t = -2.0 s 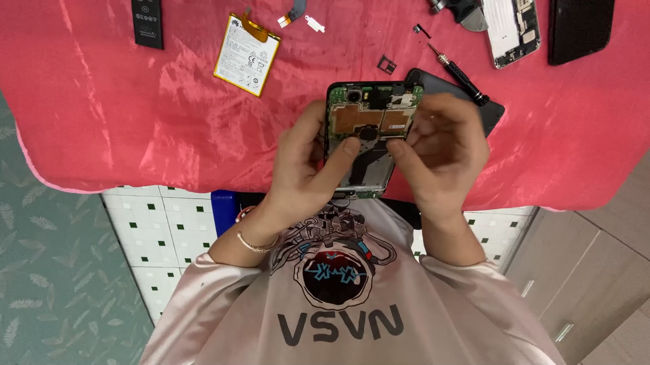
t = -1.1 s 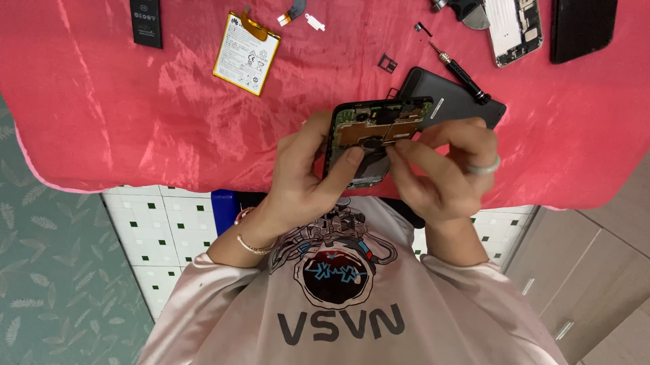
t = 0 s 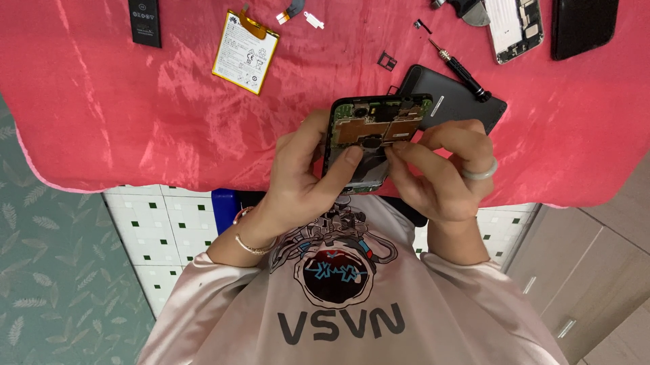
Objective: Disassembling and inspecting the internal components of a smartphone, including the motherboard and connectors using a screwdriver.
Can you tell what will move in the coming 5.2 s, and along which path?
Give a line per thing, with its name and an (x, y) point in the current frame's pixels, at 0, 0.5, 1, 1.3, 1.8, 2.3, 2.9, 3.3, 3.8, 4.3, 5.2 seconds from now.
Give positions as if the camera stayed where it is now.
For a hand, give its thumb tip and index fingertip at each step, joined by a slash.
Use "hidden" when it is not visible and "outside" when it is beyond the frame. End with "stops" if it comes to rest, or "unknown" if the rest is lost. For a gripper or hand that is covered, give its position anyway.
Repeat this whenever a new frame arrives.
opened smartphone with exposed motherboard: (372, 141) (372, 139) (373, 145) (373, 151) (377, 157) (380, 164) (379, 168) (371, 154) (364, 130) (354, 116) (344, 123)
left hand: (354, 147)/(354, 129) (352, 145)/(355, 123) (373, 157)/(366, 128) (385, 158)/(375, 124) (384, 169)/(383, 144) (376, 168)/(381, 148) (379, 170)/(377, 155) (380, 167)/(365, 127) (375, 128)/(364, 93) (366, 104)/(356, 77) (347, 103)/(348, 81)
right hand: (395, 140)/(400, 149) (397, 134)/(399, 143) (397, 145)/(432, 128) (398, 154)/(417, 141) (406, 158)/(418, 147) (404, 155)/(432, 165) (402, 160)/(431, 164) (400, 155)/(428, 161) (394, 125)/(424, 118) (376, 106)/(384, 104) (365, 105)/(381, 113)

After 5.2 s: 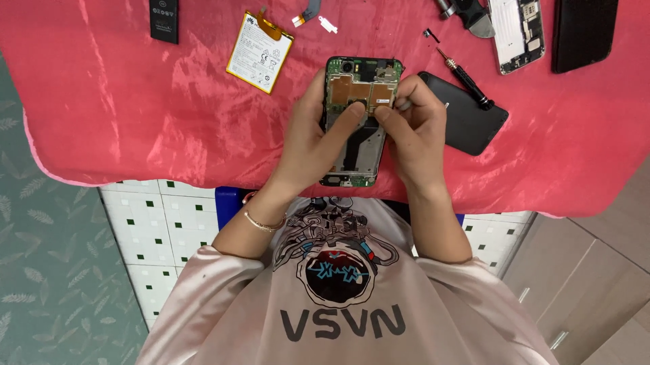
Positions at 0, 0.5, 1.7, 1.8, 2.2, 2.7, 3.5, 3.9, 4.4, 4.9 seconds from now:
opened smartphone with exposed motherboard: (357, 121) (359, 126) (344, 134) (339, 134) (339, 115) (347, 115) (350, 124) (344, 127) (341, 133) (342, 137)
black precision screwdriver with silver collar: (466, 81) (466, 81) (466, 81) (466, 81) (466, 81) (467, 76) (475, 76) stops
left hand: (362, 100)/(363, 81) (362, 107)/(364, 84) (348, 116)/(338, 79) (349, 115)/(326, 81) (327, 91)/(322, 68) (336, 54)/(336, 37) (352, 73)/(351, 68) (337, 81)/(345, 72) (337, 76)/(333, 84) (364, 42)/(357, 45)
right hand: (377, 105)/(392, 113) (376, 110)/(385, 109) (352, 124)/(374, 121) (349, 121)/(369, 123) (346, 112)/(360, 97) (469, 74)/(474, 64) (476, 74)/(477, 72) stops

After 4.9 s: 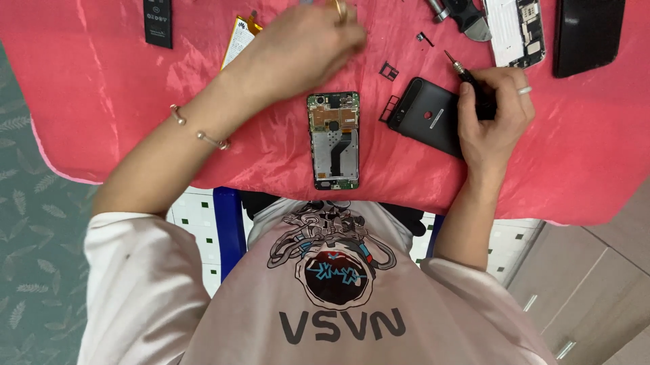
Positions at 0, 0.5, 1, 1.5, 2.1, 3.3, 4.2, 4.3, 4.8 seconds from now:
black precision screwdriver with silver collar: (471, 81) (477, 80) (494, 81) (433, 140) (382, 154) (349, 172) (365, 158) (374, 154) (384, 142)
left hand: (355, 45)/(348, 48) (367, 21)/(374, 19) (344, 17)/(344, 29) (360, 73)/(360, 76) (329, 116)/(333, 120) (321, 139)/(330, 137) (329, 127)/(334, 119) (324, 124)/(324, 114) (337, 148)/(320, 121)
right hand: (471, 80)/(472, 77) (477, 80)/(479, 77) (496, 78)/(498, 75) (415, 133)/(422, 121) (375, 146)/(370, 132) (343, 167)/(330, 147) (355, 154)/(345, 129) (366, 150)/(359, 124) (380, 137)/(371, 110)

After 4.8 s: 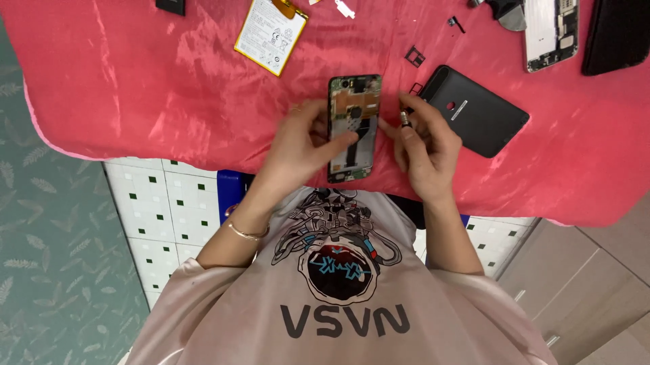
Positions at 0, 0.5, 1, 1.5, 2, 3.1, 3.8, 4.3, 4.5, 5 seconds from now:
opened smartphone with exposed motherboard: (352, 128) (322, 109) (327, 100) (342, 78) (348, 74) (365, 70) (366, 70) (364, 71) (364, 71) (357, 83)
black precision screwdriver with silver collar: (408, 132) (383, 142) (385, 132) (404, 117) (418, 111) (433, 112) (433, 113) (435, 109) (434, 114) (437, 114)
left hand: (358, 136)/(340, 106) (345, 113)/(314, 70) (346, 108)/(325, 74) (361, 90)/(335, 66) (367, 85)/(349, 63) (381, 83)/(372, 63) (383, 84)/(374, 59) (383, 83)/(374, 61) (382, 83)/(373, 63) (380, 85)/(367, 60)
right hand: (404, 126)/(399, 97) (378, 136)/(365, 105) (383, 131)/(369, 97) (402, 114)/(385, 77) (403, 109)/(400, 93) (407, 107)/(422, 94) (406, 106)/(425, 90) (420, 96)/(419, 97) (415, 106)/(429, 91) (428, 107)/(434, 100)

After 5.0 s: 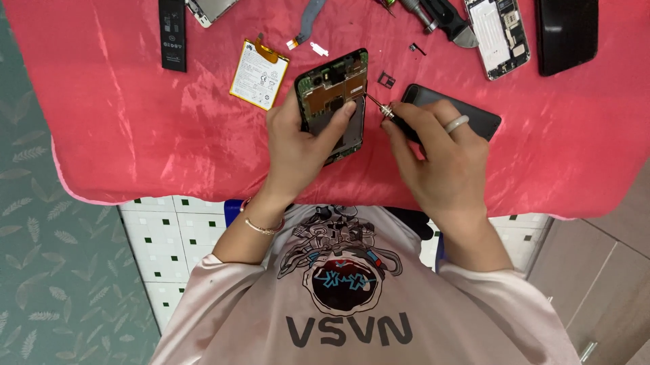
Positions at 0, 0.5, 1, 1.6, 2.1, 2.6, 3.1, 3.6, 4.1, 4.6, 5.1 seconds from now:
opened smartphone with exposed motherboard: (333, 106) (334, 110) (332, 115) (338, 114) (339, 112) (342, 108) (339, 118) (338, 146) (337, 159) stops
black precision screwdriver with silver collar: (401, 123) (397, 127) (395, 129) (401, 127) (402, 128) (403, 128) (403, 138) (407, 153) (403, 160) stops
left hand: (348, 104)/(334, 86) (349, 110)/(337, 88) (346, 113)/(335, 94) (353, 113)/(341, 95) (354, 112)/(342, 98) (355, 113)/(341, 101) (350, 124)/(337, 110) (348, 141)/(340, 129) (345, 151)/(336, 136) stops
right hand: (393, 118)/(395, 111) (393, 130)/(396, 111) (393, 131)/(398, 119) (394, 130)/(403, 118) (391, 130)/(406, 121) (394, 132)/(407, 121) (385, 139)/(404, 121) (391, 148)/(407, 140) (386, 157)/(410, 151) (395, 152)/(400, 145) (375, 161)/(403, 138)

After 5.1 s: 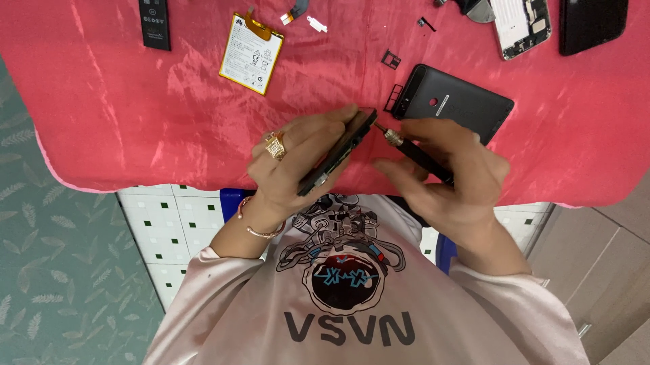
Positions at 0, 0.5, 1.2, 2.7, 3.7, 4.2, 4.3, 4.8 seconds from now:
opened smartphone with exposed motherboard: (338, 152) (335, 137) (331, 141) (347, 144) (345, 107) stops
black precision screwdriver with silver collar: (410, 150) (398, 144) (385, 151) (392, 148) (419, 122) (431, 117) (431, 115) (429, 122)
left hand: (343, 147)/(336, 130) (342, 132)/(335, 116) (341, 137)/(335, 128) (344, 145)/(348, 125) (329, 24)/(324, 18) unknown
right hand: (380, 155)/(412, 131) (390, 143)/(404, 136) (367, 149)/(377, 132) (375, 140)/(375, 135) (413, 117)/(405, 112) (428, 113)/(420, 107) (428, 112)/(421, 105) (422, 118)/(419, 107)

